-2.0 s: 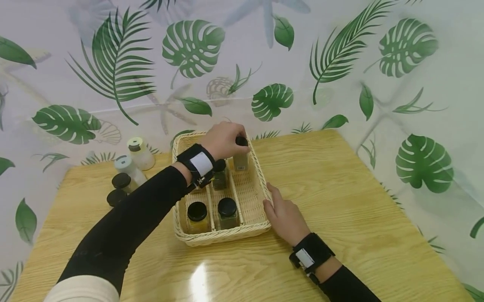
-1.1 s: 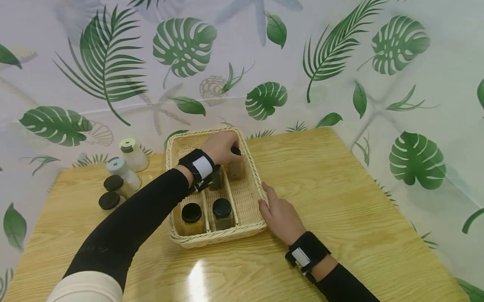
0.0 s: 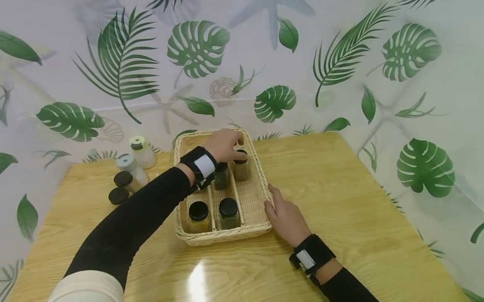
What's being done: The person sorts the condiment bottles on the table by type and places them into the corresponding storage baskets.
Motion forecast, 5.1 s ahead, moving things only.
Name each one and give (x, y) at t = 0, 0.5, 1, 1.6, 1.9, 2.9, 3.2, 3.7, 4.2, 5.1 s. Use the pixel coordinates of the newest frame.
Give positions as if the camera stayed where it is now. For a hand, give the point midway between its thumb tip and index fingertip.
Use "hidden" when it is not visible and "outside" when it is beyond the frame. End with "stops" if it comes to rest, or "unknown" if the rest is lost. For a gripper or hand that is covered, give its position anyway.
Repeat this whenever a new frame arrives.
black-lidded jar of brown spice: (121, 199) (121, 199) (121, 199) (120, 201) (121, 201) (123, 203) (126, 190) (152, 170) (189, 161) (241, 177)
left hand: (252, 150) (190, 136) (135, 168) (142, 187) (142, 188) (145, 188) (147, 177) (172, 158) (207, 151) (253, 169)

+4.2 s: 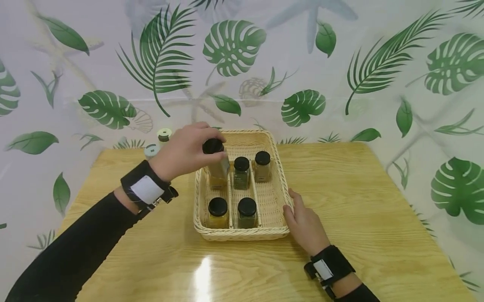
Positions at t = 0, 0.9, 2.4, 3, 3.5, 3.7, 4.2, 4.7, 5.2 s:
black-lidded jar of brown spice: (216, 158) (265, 179) (265, 185) stops
left hand: (235, 150) (277, 172) (277, 181) (277, 183) (279, 183) (280, 183) (255, 152) (176, 148) (173, 163)

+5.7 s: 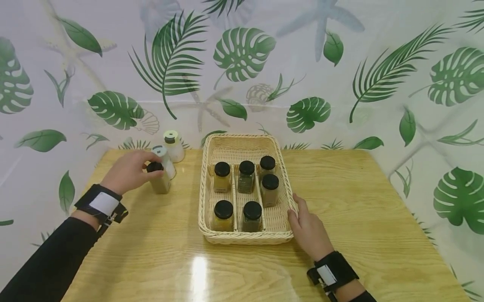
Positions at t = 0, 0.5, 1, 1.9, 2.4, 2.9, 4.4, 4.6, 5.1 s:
black-lidded jar of brown spice: (159, 178) (159, 178) (158, 180) (169, 169) (194, 161) (226, 168) (278, 194) (276, 197) (276, 205)
left hand: (178, 166) (178, 168) (178, 169) (187, 159) (211, 151) (244, 158) (296, 187) (293, 192) (294, 198)

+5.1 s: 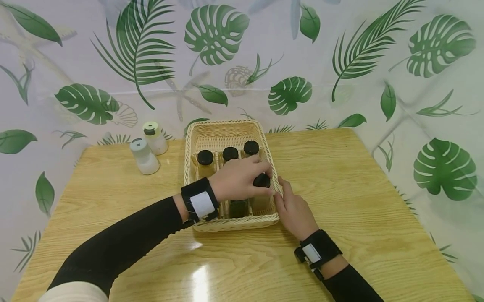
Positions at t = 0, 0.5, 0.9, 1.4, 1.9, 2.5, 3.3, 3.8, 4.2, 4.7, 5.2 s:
white shaker with blue cap: (144, 156) (144, 156) (144, 156) (144, 156) (144, 156) (144, 156) (144, 157) (144, 157) (145, 157) (147, 156) (159, 145)
left hand: (277, 183) (275, 187) (275, 190) (275, 190) (243, 167) (164, 142) (162, 146) (163, 146) (163, 146) (166, 145) (178, 135)

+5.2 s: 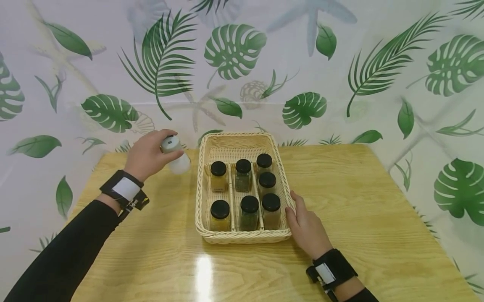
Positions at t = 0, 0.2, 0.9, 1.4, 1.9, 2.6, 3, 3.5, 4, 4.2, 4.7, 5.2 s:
white shaker with blue cap: (175, 154) (184, 151) (205, 143) (214, 140) (218, 142) (219, 145) (218, 146) stops
left hand: (193, 144) (200, 140) (222, 132) (230, 131) (234, 134) (234, 137) (234, 139) (235, 140) (236, 140) (235, 140) (206, 139) (184, 138)

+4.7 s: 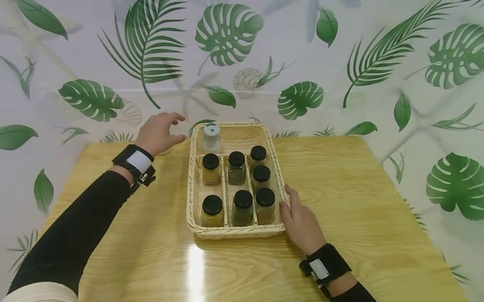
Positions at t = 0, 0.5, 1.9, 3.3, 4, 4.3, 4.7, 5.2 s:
white shaker with yellow cap: (159, 136) (159, 136) (163, 132) (212, 110) (244, 118) (247, 122) (251, 125) (253, 130)
left hand: (198, 130) (174, 129) (181, 125) (226, 101) (255, 110) (259, 114) (264, 118) (265, 124)

